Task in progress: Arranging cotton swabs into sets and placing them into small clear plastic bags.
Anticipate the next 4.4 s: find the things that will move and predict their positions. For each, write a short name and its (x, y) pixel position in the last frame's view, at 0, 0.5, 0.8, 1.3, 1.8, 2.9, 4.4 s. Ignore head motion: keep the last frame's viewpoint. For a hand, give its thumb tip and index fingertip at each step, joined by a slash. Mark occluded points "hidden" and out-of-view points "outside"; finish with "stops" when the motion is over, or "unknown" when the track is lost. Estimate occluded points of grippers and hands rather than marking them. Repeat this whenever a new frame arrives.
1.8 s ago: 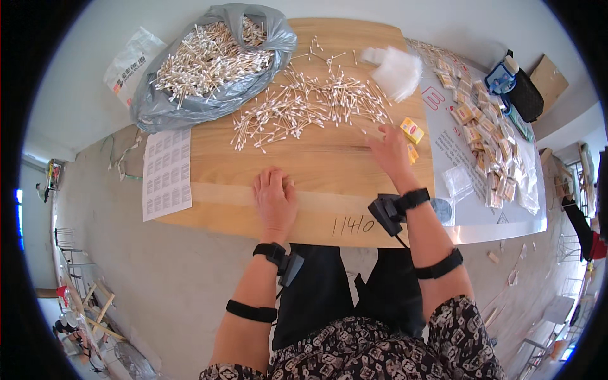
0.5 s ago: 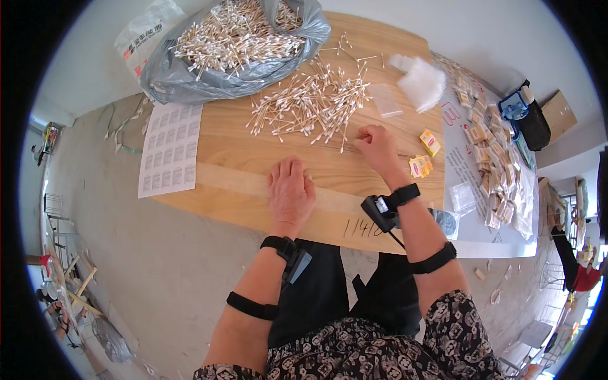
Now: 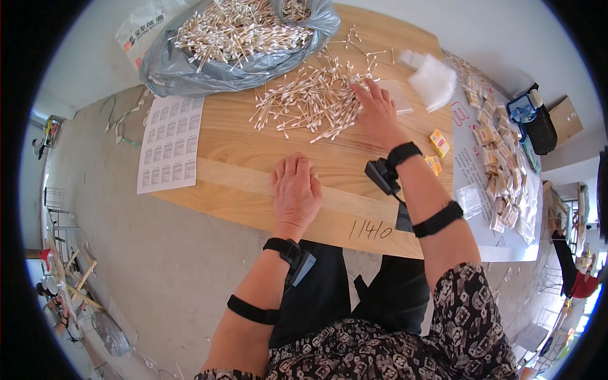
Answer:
bunch of cotton swabs: (350, 103) (353, 131) (357, 138) (358, 137) (357, 143) (373, 179) (365, 190)
left hand: (312, 178)/(309, 166) (310, 176)/(311, 166) (316, 177)/(317, 155) (322, 177)/(315, 150) (330, 174)/(327, 148) (341, 197)/(349, 177) (341, 196)/(354, 183)
right hand: (367, 110)/(358, 85) (350, 144)/(352, 131) (383, 160)/(386, 143) (373, 175)/(368, 163) (372, 161)/(375, 151) (390, 194)/(391, 189) (382, 203)/(384, 196)

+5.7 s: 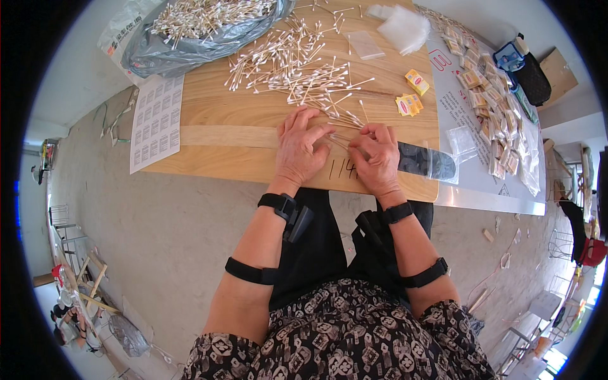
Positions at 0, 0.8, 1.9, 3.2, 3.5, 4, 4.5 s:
bunch of cotton swabs: (341, 139) (342, 141) (347, 144) (345, 145) (344, 149) stops
left hand: (323, 146)/(332, 132) (336, 142)/(337, 120) (333, 146)/(333, 135) (331, 144)/(333, 126) (337, 137)/(329, 111) unknown
right hand: (356, 149)/(355, 144) (353, 139)/(357, 125) (369, 125)/(374, 128) (364, 137)/(366, 136) (363, 139)/(365, 139) (351, 113)/(356, 106) (372, 108)/(375, 109)

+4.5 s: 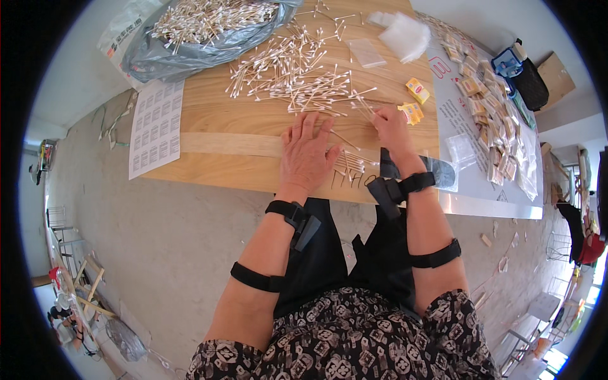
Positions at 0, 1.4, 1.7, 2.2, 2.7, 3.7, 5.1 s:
bunch of cotton swabs: (348, 161) (354, 148) (345, 157) (348, 141) (351, 148) (353, 139) (362, 142)
left hand: (338, 147)/(331, 119) (356, 159)/(348, 131) (363, 183)/(356, 144) (357, 158)/(345, 120) (354, 170)/(347, 133) (349, 149)/(348, 123) (368, 155)/(355, 119)
right hand: (373, 116)/(375, 117) (377, 147)/(377, 143) (386, 149)/(385, 145) (373, 143)/(373, 135) (371, 135)/(371, 136) (381, 131)/(377, 125) (398, 129)/(383, 120)

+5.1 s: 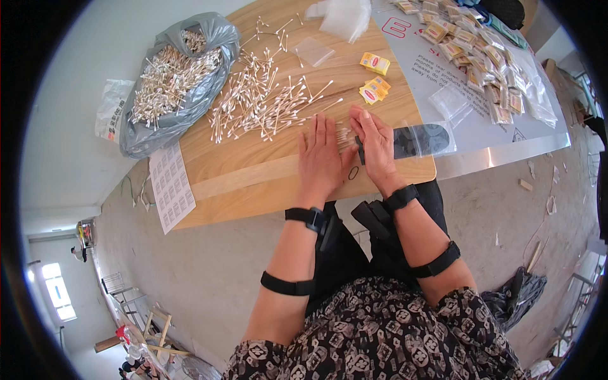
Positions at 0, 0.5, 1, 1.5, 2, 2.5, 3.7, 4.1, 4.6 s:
bunch of cotton swabs: (340, 137) (342, 142) (342, 142) (339, 148) (338, 150) (340, 149) (343, 152) stops
left hand: (352, 146)/(328, 118) (359, 153)/(328, 123) (359, 156)/(328, 124) (339, 153)/(324, 131) (331, 146)/(313, 123) (342, 145)/(316, 117) (347, 166)/(333, 139) (352, 171)/(331, 141) (355, 176)/(333, 145)
right hand: (365, 111)/(352, 108) (350, 127)/(349, 127) (346, 124)/(352, 122) (354, 124)/(354, 121) (360, 120)/(353, 115) (360, 117)/(350, 110) (359, 147)/(357, 127) (358, 167)/(349, 142) (354, 171)/(349, 139)

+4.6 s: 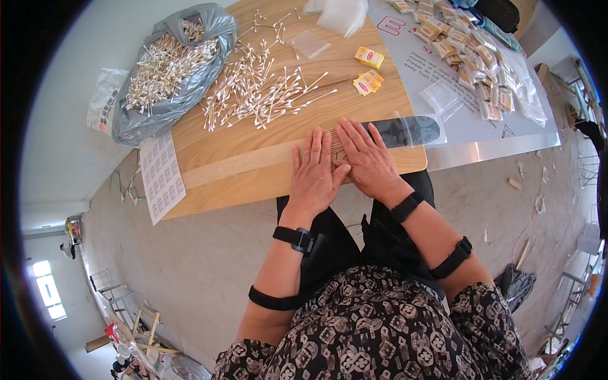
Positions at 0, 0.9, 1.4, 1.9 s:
bunch of cotton swabs: (336, 145) (348, 140) (381, 135) (394, 135)
left hand: (346, 165)/(325, 135) (358, 175)/(338, 139) (387, 171)/(372, 131) (403, 170)/(388, 130)
right hand: (345, 160)/(341, 129) (357, 158)/(355, 129) (405, 136)/(412, 136) (409, 133)/(413, 136)

